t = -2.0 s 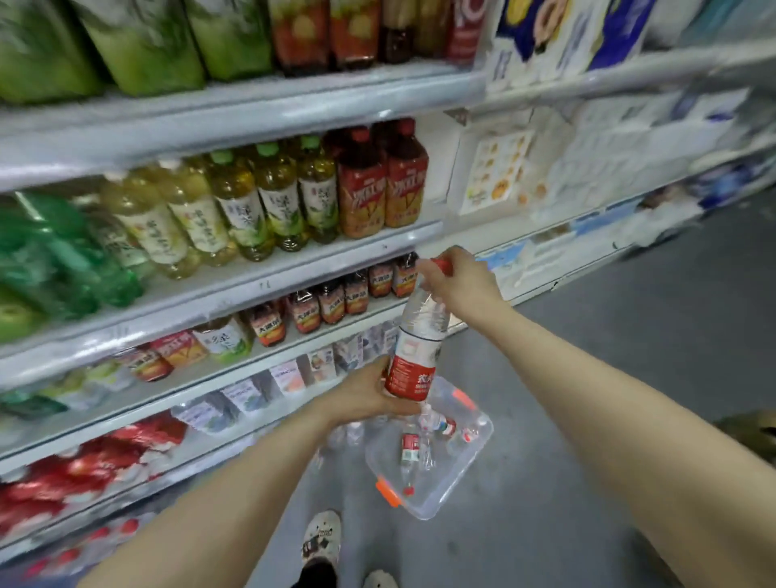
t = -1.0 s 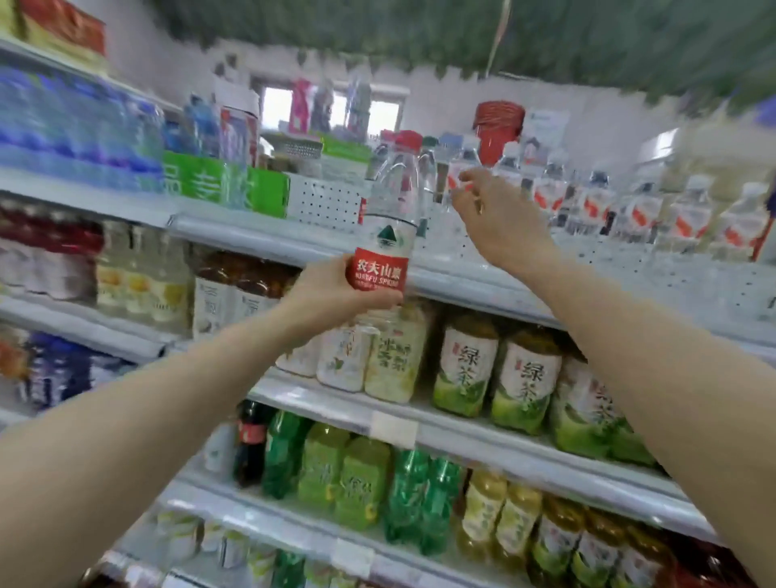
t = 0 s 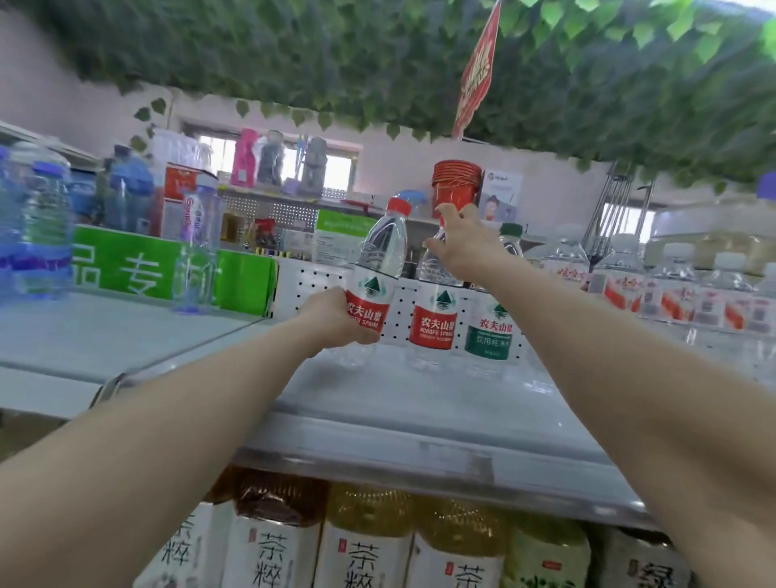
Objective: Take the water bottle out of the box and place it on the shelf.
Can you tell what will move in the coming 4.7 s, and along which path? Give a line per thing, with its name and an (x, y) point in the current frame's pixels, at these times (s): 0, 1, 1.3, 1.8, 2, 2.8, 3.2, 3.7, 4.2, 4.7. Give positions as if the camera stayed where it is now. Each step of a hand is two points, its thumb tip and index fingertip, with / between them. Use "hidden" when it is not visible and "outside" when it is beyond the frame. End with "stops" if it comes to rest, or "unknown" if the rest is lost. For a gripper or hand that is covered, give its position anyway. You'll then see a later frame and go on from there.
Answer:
left hand: (384, 339)/(366, 316) (389, 350)/(358, 316) (400, 307)/(377, 254) (605, 427)/(607, 359) outside outside unknown
right hand: (429, 238)/(440, 203) (429, 237)/(440, 208) (453, 256)/(454, 221) (761, 468)/(742, 395) outside unknown

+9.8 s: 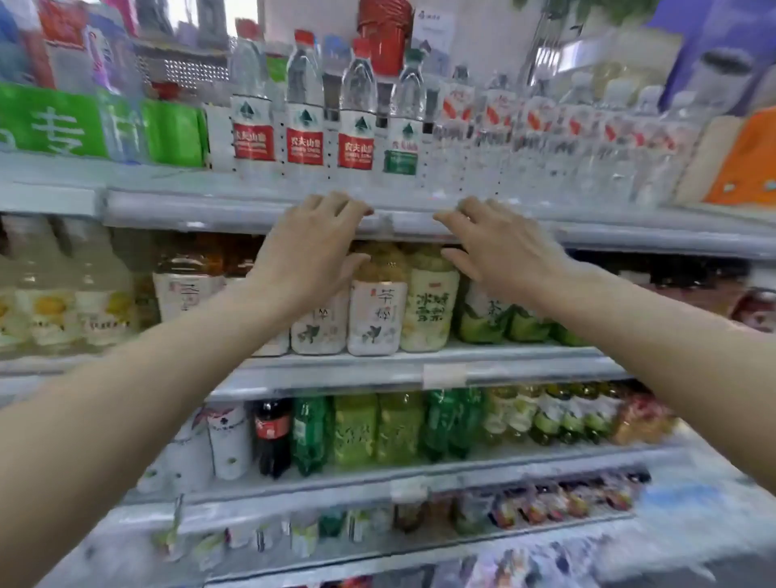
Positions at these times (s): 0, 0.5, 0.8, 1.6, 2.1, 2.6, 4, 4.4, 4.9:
red-capped water bottle with red label: hidden outside outside outside outside outside (565, 400) (352, 234) (170, 54)
left hand: (365, 259)/(363, 209) (634, 449)/(641, 409) (716, 552)/(715, 515) outside outside outside (593, 479)/(541, 430) (390, 322)/(352, 274) (223, 135)/(199, 117)
right hand: (445, 247)/(439, 209) (710, 472)/(700, 437) outside outside outside outside (559, 322)/(571, 320) (393, 127)/(385, 140) (279, 37)/(275, 6)

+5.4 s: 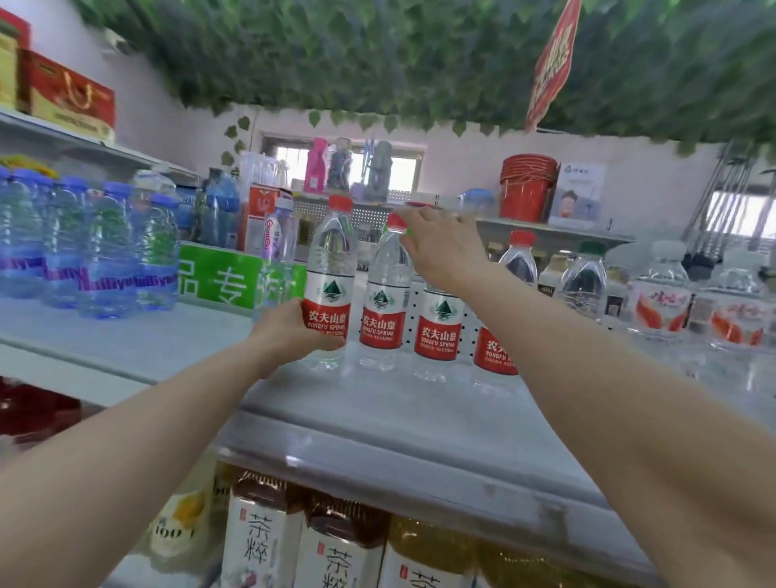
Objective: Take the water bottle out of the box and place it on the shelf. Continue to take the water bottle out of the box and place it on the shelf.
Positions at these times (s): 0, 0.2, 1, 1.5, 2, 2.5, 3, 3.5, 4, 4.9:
left hand: (345, 348)/(334, 329) (348, 350)/(342, 327) (338, 351)/(326, 320) (344, 348)/(330, 322) (338, 344)/(330, 300) outside/(544, 519) outside unknown
right hand: (402, 231)/(398, 208) (407, 231)/(399, 204) (409, 231)/(406, 206) (406, 234)/(406, 207) (421, 265)/(417, 225) outside/(640, 528) unknown

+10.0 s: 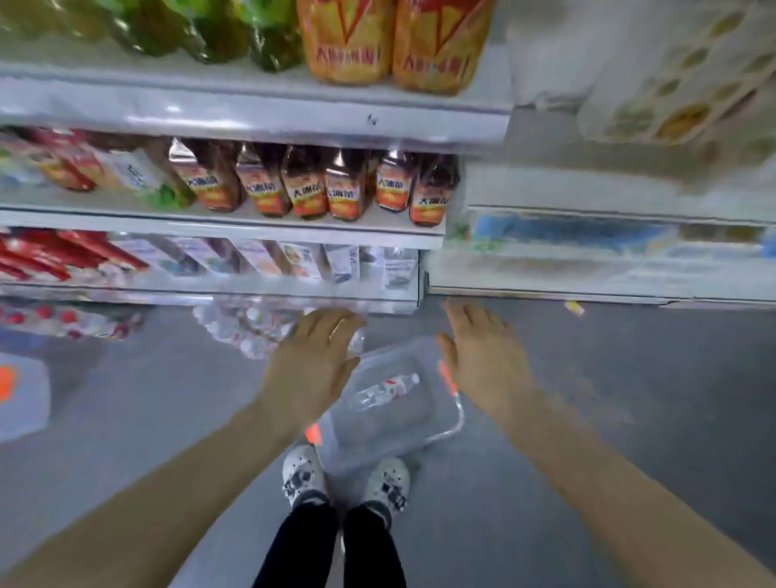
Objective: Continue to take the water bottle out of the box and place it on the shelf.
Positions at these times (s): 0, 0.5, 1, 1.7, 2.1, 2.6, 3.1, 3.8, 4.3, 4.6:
white-capped clear water bottle: (383, 392) (383, 392) (385, 397) (399, 374) (423, 276) hidden hidden hidden hidden hidden
left hand: (350, 366)/(357, 324) (334, 405)/(340, 373) (339, 394)/(339, 365) (354, 419)/(355, 363) (402, 423)/(394, 347) unknown
right hand: (443, 342)/(451, 311) (407, 391)/(418, 383) (402, 371)/(411, 378) (414, 352)/(427, 335) (459, 142)/(468, 116) unknown

